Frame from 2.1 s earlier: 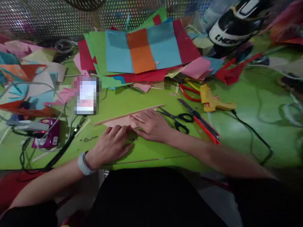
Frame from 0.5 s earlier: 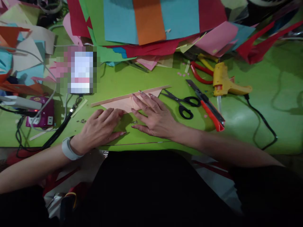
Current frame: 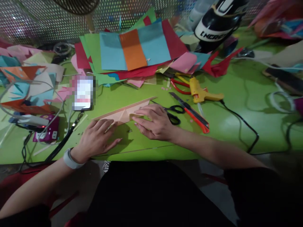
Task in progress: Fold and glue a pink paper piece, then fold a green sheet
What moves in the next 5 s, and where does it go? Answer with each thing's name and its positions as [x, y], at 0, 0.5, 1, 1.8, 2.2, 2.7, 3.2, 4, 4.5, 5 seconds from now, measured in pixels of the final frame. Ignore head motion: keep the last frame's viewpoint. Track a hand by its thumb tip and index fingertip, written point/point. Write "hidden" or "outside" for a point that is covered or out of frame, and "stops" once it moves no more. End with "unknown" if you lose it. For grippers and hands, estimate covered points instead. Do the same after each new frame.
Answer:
folded pale pink paper: [125, 115] [128, 113] [125, 115] [126, 116] [128, 116] [127, 116] [127, 116] [127, 116] [127, 116] [138, 84]
left hand: [120, 139]/[119, 125] [124, 112]/[121, 106] [126, 110]/[123, 109] [122, 111]/[124, 109] [123, 112]/[123, 114] [120, 114]/[123, 108] [123, 112]/[124, 109] [122, 112]/[124, 112] [126, 109]/[123, 103] unknown
right hand: [137, 125]/[131, 119] [133, 122]/[130, 117] [130, 121]/[129, 115] [131, 117]/[132, 115] [131, 115]/[132, 114] [131, 114]/[130, 113] [130, 110]/[129, 109] [130, 111]/[128, 110] [131, 107]/[128, 108] [146, 80]/[143, 80]

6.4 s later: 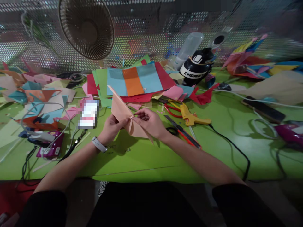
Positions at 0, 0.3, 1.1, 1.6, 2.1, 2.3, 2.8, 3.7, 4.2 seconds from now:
folded pale pink paper: [129, 119] [129, 119] [127, 120] [128, 120] [128, 120] [128, 119] [130, 118] [134, 116] [130, 133]
left hand: [130, 119]/[126, 114] [129, 119]/[125, 114] [130, 120]/[126, 114] [130, 122]/[128, 114] [130, 120]/[129, 120] [131, 122]/[129, 120] [135, 126]/[134, 118] [133, 125]/[133, 125] [126, 140]/[126, 141]
right hand: [132, 119]/[133, 115] [133, 118]/[134, 118] [130, 123]/[131, 120] [131, 124]/[132, 120] [131, 124]/[132, 120] [130, 125]/[133, 121] [132, 121]/[136, 121] [134, 119]/[136, 120] [134, 141]/[134, 138]

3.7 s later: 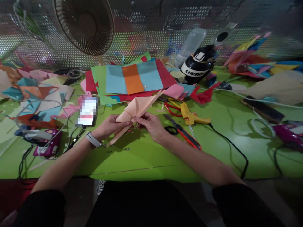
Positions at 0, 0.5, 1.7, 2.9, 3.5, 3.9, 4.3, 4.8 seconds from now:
folded pale pink paper: [133, 115] [129, 132] [127, 130] [129, 129] stops
left hand: [133, 124]/[133, 124] [126, 139]/[125, 140] [124, 140]/[125, 125] [124, 139]/[130, 134] [123, 136]/[128, 136] [123, 136]/[127, 136] stops
right hand: [133, 118]/[135, 119] [134, 140]/[133, 137] [129, 140]/[126, 123] [132, 136]/[130, 136] [130, 135]/[131, 136] [131, 135]/[133, 135] [131, 135]/[130, 129] [130, 136]/[129, 122]

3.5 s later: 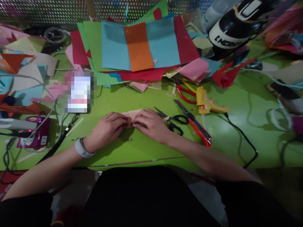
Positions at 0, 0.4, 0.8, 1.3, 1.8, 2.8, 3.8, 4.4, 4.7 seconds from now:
left hand: [123, 126]/[129, 125] [124, 126]/[128, 125] [124, 126]/[128, 125] [125, 127]/[128, 126] [126, 129]/[133, 119] [126, 130]/[132, 124] [124, 124]/[129, 122] [116, 127]/[134, 121] [126, 138]/[135, 120]
right hand: [132, 124]/[132, 125] [133, 124]/[135, 124] [132, 124]/[131, 117] [132, 125]/[131, 108] [135, 126]/[130, 120] [137, 127]/[135, 125] [135, 122]/[136, 122] [145, 120]/[138, 116] [149, 121]/[136, 109]

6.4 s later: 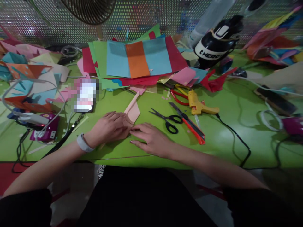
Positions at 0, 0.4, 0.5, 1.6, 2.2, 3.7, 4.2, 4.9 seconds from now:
left hand: [126, 127]/[127, 122] [123, 126]/[128, 120] [124, 126]/[129, 120] [123, 126]/[128, 119] [124, 125]/[125, 120] [125, 128]/[135, 122] stops
right hand: [132, 140]/[130, 133] [136, 114]/[133, 111] [133, 115]/[130, 113] [133, 117]/[132, 117] [131, 117]/[132, 115] [131, 117]/[132, 114] [131, 117]/[132, 114] [139, 106]/[137, 102]

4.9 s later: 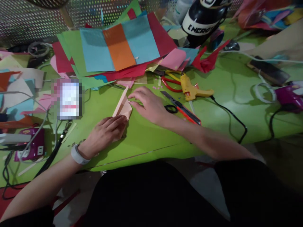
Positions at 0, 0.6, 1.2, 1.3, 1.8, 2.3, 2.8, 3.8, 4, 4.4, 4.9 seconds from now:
left hand: [120, 130]/[129, 123] [119, 129]/[129, 121] [118, 129]/[128, 120] [118, 128]/[128, 119] [119, 130]/[128, 124] [117, 132]/[128, 125] [117, 131]/[127, 124] [120, 131]/[118, 123] stops
right hand: [129, 104]/[126, 99] [127, 113]/[128, 95] [128, 112]/[128, 94] [128, 112]/[129, 94] [128, 111]/[129, 94] [128, 120]/[126, 97] [133, 111]/[129, 92] [130, 122]/[124, 123] [129, 123]/[123, 123] [125, 121]/[123, 120] [124, 115]/[125, 116]

